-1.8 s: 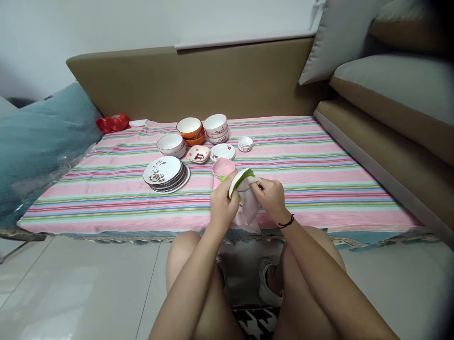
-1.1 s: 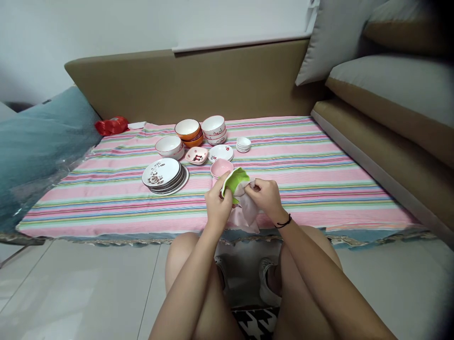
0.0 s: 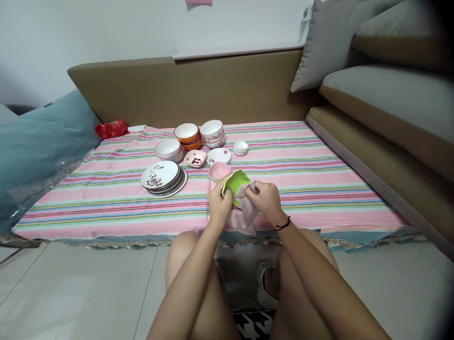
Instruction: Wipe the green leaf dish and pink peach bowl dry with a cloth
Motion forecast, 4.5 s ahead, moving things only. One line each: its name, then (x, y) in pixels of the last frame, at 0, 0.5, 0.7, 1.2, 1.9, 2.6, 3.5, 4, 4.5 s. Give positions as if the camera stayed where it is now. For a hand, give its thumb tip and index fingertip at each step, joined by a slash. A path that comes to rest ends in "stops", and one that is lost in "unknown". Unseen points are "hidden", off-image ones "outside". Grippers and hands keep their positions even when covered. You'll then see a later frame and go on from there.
right hand: (249, 188)/(257, 197) (248, 192)/(253, 196) (247, 191)/(255, 198) (250, 190)/(259, 197) (249, 190)/(260, 197) (251, 187)/(260, 198) (249, 194)/(254, 197) (248, 186)/(259, 197) (247, 186)/(247, 189)

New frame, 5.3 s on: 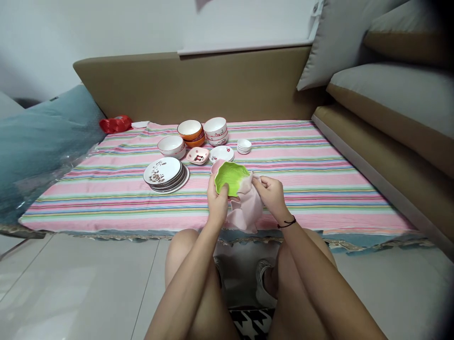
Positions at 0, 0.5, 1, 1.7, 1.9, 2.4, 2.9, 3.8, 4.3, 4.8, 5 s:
green leaf-shaped dish: (232, 179) (226, 177) (230, 180) (233, 178) (235, 181) (235, 180) (241, 181) (239, 186) stops
left hand: (229, 184)/(224, 174) (223, 183)/(216, 172) (230, 186)/(220, 174) (232, 184)/(226, 172) (233, 184)/(230, 174) (233, 181)/(230, 173) (248, 193)/(237, 172) (240, 192)/(233, 180) (248, 194)/(239, 176) (243, 191)/(237, 176) (236, 187)/(235, 175)
right hand: (253, 179)/(264, 190) (253, 179)/(258, 189) (250, 184)/(250, 185) (251, 181)/(249, 182) (246, 188)/(248, 186) (247, 188)/(247, 190) (250, 182)/(251, 180) (246, 184)/(257, 175) (245, 184)/(256, 174) (253, 178)/(254, 176) (252, 181)/(254, 174)

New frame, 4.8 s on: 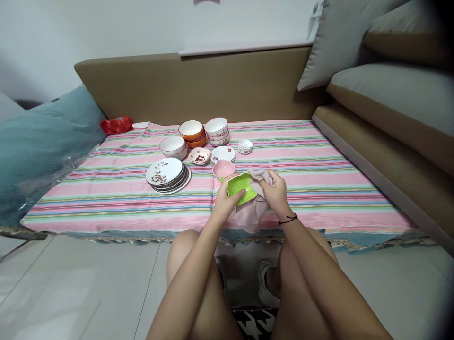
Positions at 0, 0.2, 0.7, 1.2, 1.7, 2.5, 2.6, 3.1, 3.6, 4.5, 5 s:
left hand: (246, 190)/(240, 176) (239, 187)/(238, 175) (234, 181)/(235, 179) (232, 182)/(235, 184) (239, 185)/(241, 179) (240, 186)/(243, 179) (240, 186)/(243, 178) (234, 184)/(238, 177) stops

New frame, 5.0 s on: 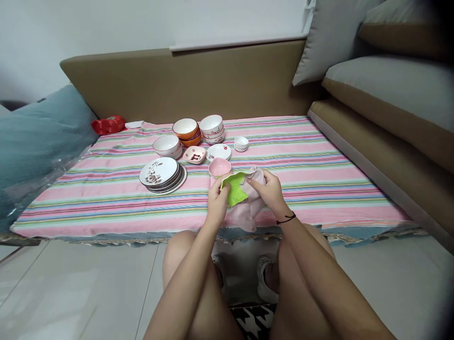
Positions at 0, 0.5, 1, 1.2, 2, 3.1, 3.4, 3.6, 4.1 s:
left hand: (229, 184)/(233, 175) (226, 183)/(230, 174) (226, 183)/(229, 176) (223, 183)/(226, 178) (218, 180)/(219, 172) (224, 181)/(227, 173) (228, 181)/(232, 174) (224, 181)/(227, 175) (227, 181)/(230, 175)
right hand: (249, 179)/(252, 177) (257, 175)/(259, 179) (252, 177)/(257, 180) (255, 174)/(260, 183) (258, 171)/(253, 172) (254, 176)/(258, 182) (256, 173)/(267, 185) (261, 169)/(266, 183) (254, 175)/(259, 181)

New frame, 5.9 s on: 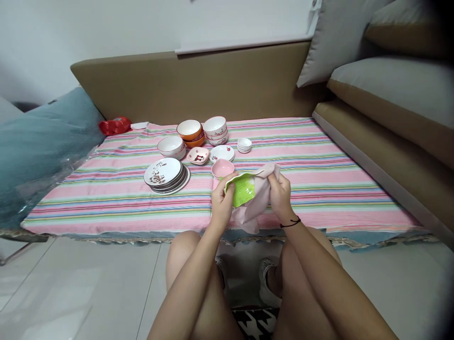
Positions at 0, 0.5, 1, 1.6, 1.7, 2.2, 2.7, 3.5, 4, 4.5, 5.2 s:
green leaf-shaped dish: (242, 189) (241, 189) (242, 189) (246, 192) (248, 195) (243, 188) (243, 190) (239, 200) (239, 200) (241, 198) (239, 194)
left hand: (233, 184)/(238, 176) (232, 183)/(238, 175) (233, 184)/(239, 175) (239, 187)/(244, 182) (241, 192)/(246, 193) (238, 189)/(240, 184) (241, 190)/(245, 186) (234, 198)/(238, 201) (232, 195)/(240, 187) (234, 193)/(240, 186) (233, 191)/(238, 185)
right hand: (268, 170)/(264, 179) (263, 173)/(259, 177) (263, 174)/(260, 178) (259, 177)/(263, 177) (257, 177)/(263, 181) (248, 182)/(254, 189) (251, 178)/(260, 190) (251, 182)/(267, 190) (251, 183)/(256, 189) (248, 184)/(258, 190) (253, 179)/(253, 182)

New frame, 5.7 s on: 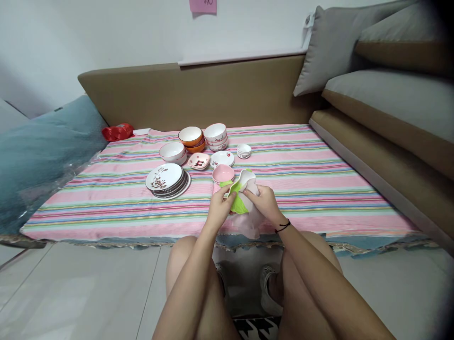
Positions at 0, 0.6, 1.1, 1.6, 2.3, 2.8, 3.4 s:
green leaf-shaped dish: (240, 194) (245, 200) (240, 184) (248, 200) (244, 194) (241, 197) (241, 201)
pale pink cloth: (251, 206) (258, 203) (249, 207) (259, 201) (253, 204) (253, 203) (252, 207)
left hand: (237, 193)/(238, 186) (239, 197)/(243, 190) (243, 192)/(237, 180) (250, 201)/(251, 192) (244, 195)/(243, 184) (240, 193)/(243, 189) (238, 191)/(238, 200)
right hand: (243, 190)/(252, 198) (255, 182)/(262, 188) (246, 187)/(252, 193) (257, 181)/(263, 186) (251, 184)/(260, 194) (256, 180)/(266, 193) (247, 191)/(258, 199)

